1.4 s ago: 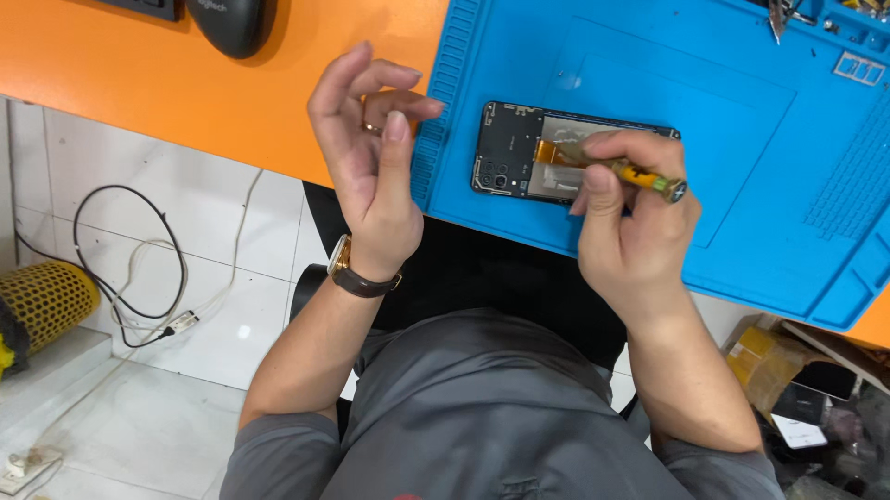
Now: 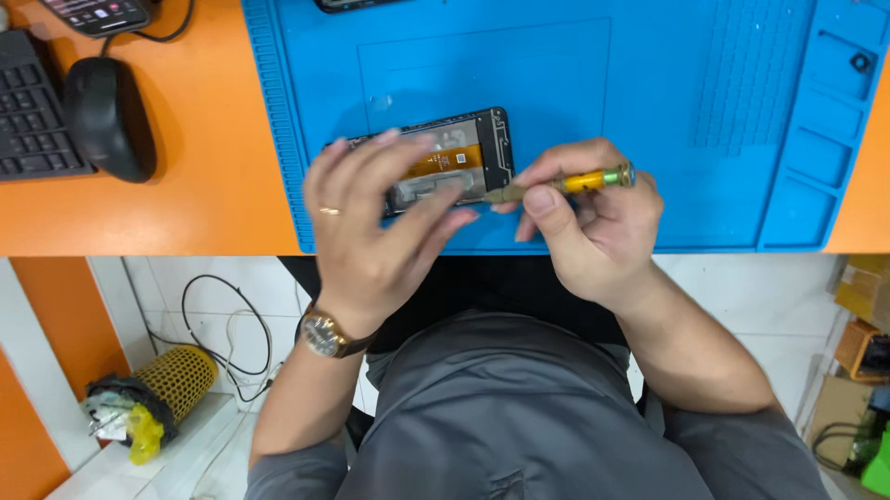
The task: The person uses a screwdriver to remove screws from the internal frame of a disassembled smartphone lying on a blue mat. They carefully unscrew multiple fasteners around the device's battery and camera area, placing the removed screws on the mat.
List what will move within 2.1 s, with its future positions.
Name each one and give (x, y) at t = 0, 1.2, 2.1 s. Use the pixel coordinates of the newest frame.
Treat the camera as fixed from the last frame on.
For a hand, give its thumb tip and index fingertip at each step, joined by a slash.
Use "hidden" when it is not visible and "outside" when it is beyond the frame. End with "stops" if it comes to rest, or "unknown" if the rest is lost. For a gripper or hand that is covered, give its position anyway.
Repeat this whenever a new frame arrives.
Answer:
yellow-handled precision screwdriver: (556, 186) (594, 164) (583, 167)
left hand: (477, 208)/(457, 183) (193, 24)/outside (406, 202)/(358, 142)
right hand: (536, 191)/(528, 177) (579, 157)/(580, 154) (567, 161)/(578, 149)

